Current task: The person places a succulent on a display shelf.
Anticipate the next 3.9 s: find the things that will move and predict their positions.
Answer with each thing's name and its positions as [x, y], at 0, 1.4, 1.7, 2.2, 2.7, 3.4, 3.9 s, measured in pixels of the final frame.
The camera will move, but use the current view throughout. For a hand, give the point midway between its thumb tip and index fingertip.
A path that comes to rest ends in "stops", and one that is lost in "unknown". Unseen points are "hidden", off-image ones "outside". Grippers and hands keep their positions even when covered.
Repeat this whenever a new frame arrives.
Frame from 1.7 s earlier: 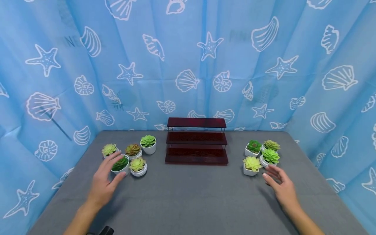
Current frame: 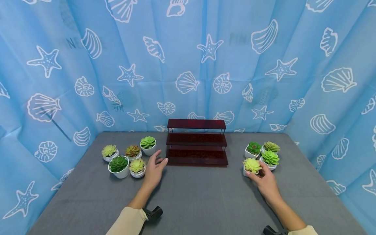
pale yellow-green succulent in square white pot: [251, 167] [242, 169] [241, 165] [237, 151] [231, 135] [224, 119] [220, 117]
right hand: [256, 166] [248, 168] [248, 164] [243, 151] [237, 135] [230, 118] [226, 116]

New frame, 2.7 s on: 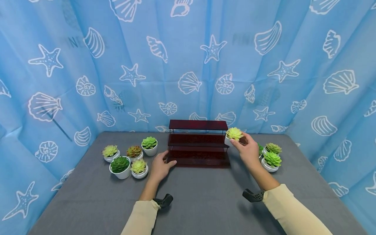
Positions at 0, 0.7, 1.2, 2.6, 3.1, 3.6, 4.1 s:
pale yellow-green succulent in square white pot: [233, 136] [226, 120] [223, 118] stops
right hand: [239, 136] [232, 119] [229, 117] [228, 120] [233, 126] [238, 144] [249, 159]

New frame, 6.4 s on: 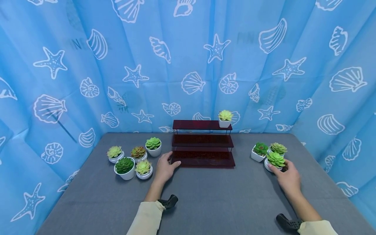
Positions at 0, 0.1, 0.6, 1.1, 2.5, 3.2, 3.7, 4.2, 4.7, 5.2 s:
bright green succulent in round white pot: [275, 162] [274, 162] [270, 161] [257, 156] [227, 136] stops
right hand: [281, 163] [280, 163] [275, 161] [262, 156] [232, 136] [234, 134] [243, 138] [255, 149] [263, 155] [268, 156]

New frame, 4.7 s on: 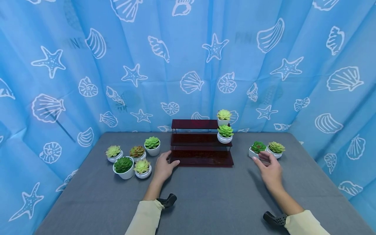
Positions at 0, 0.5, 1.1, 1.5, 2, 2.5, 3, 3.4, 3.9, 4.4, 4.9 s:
dark green succulent in square white pot: [257, 149] [257, 149] [257, 150] [257, 150] [253, 152] [244, 154] [232, 154] [222, 154] [212, 153] [208, 152] [205, 152]
right hand: [261, 154] [266, 155] [266, 152] [265, 151] [261, 153] [251, 154] [239, 155] [228, 155] [218, 154] [215, 153] [211, 153]

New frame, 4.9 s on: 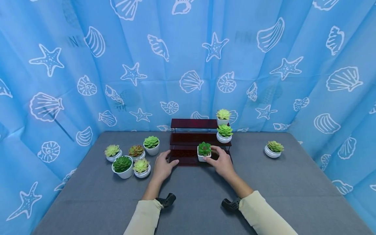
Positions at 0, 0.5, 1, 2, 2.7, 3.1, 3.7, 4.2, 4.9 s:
olive-green succulent in round white pot: [274, 149] [274, 149] [274, 149] [274, 149] [274, 150] [274, 150] [270, 150] [264, 151] [250, 154]
right hand: [211, 152] [209, 152] [222, 154] [272, 150] [282, 145] [280, 149] [277, 150] [270, 152] [255, 154]

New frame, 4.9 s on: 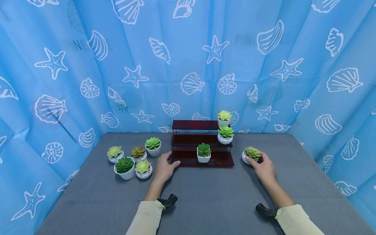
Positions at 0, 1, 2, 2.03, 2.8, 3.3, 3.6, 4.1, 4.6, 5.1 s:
olive-green succulent in round white pot: [251, 155] [227, 154] stops
left hand: [178, 156] [179, 156] [179, 156] [179, 156] [178, 155] [177, 146] [174, 140] [157, 138] [136, 141] [133, 154]
right hand: [256, 155] [231, 153] stops

